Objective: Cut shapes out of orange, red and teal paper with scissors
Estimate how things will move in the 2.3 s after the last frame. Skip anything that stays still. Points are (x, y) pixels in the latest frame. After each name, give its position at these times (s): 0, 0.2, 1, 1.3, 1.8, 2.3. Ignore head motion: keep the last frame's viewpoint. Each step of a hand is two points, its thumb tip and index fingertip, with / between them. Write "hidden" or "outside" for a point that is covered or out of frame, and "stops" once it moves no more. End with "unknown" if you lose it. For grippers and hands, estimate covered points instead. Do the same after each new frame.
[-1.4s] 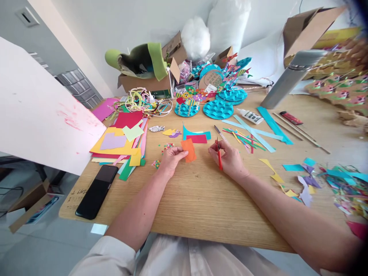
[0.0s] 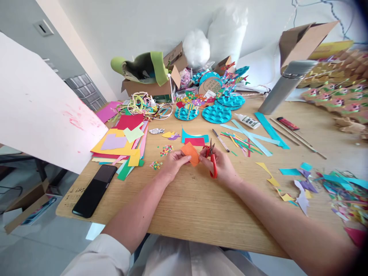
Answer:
orange paper piece: (190, 153) (190, 154) (190, 146) stops
red-handled scissors: (213, 158) (212, 159) (217, 153) (220, 153) (214, 157) (214, 158)
left hand: (194, 157)/(192, 157) (195, 159)/(193, 159) (197, 150)/(195, 149) (195, 151)/(193, 151) (195, 152)/(193, 152) (197, 152)/(196, 152)
right hand: (196, 158)/(202, 157) (197, 159)/(202, 157) (207, 145)/(207, 151) (211, 144)/(210, 151) (202, 152)/(208, 160) (202, 153)/(208, 158)

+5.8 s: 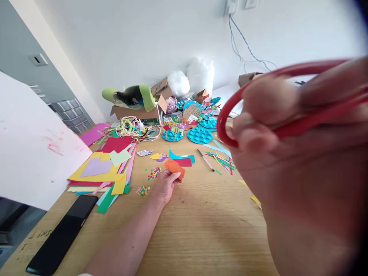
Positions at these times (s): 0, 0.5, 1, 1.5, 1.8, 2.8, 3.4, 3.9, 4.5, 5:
orange paper piece: (175, 169) (172, 167) (180, 169) (182, 171) (174, 167) (172, 170) stops
red-handled scissors: hidden (196, 180) (202, 175) (203, 175) (199, 181) (193, 189) stops
left hand: (182, 173)/(180, 172) (180, 170)/(179, 169) (188, 176)/(187, 176) (188, 178)/(189, 178) (181, 172)/(180, 171) (183, 174)/(180, 177) stops

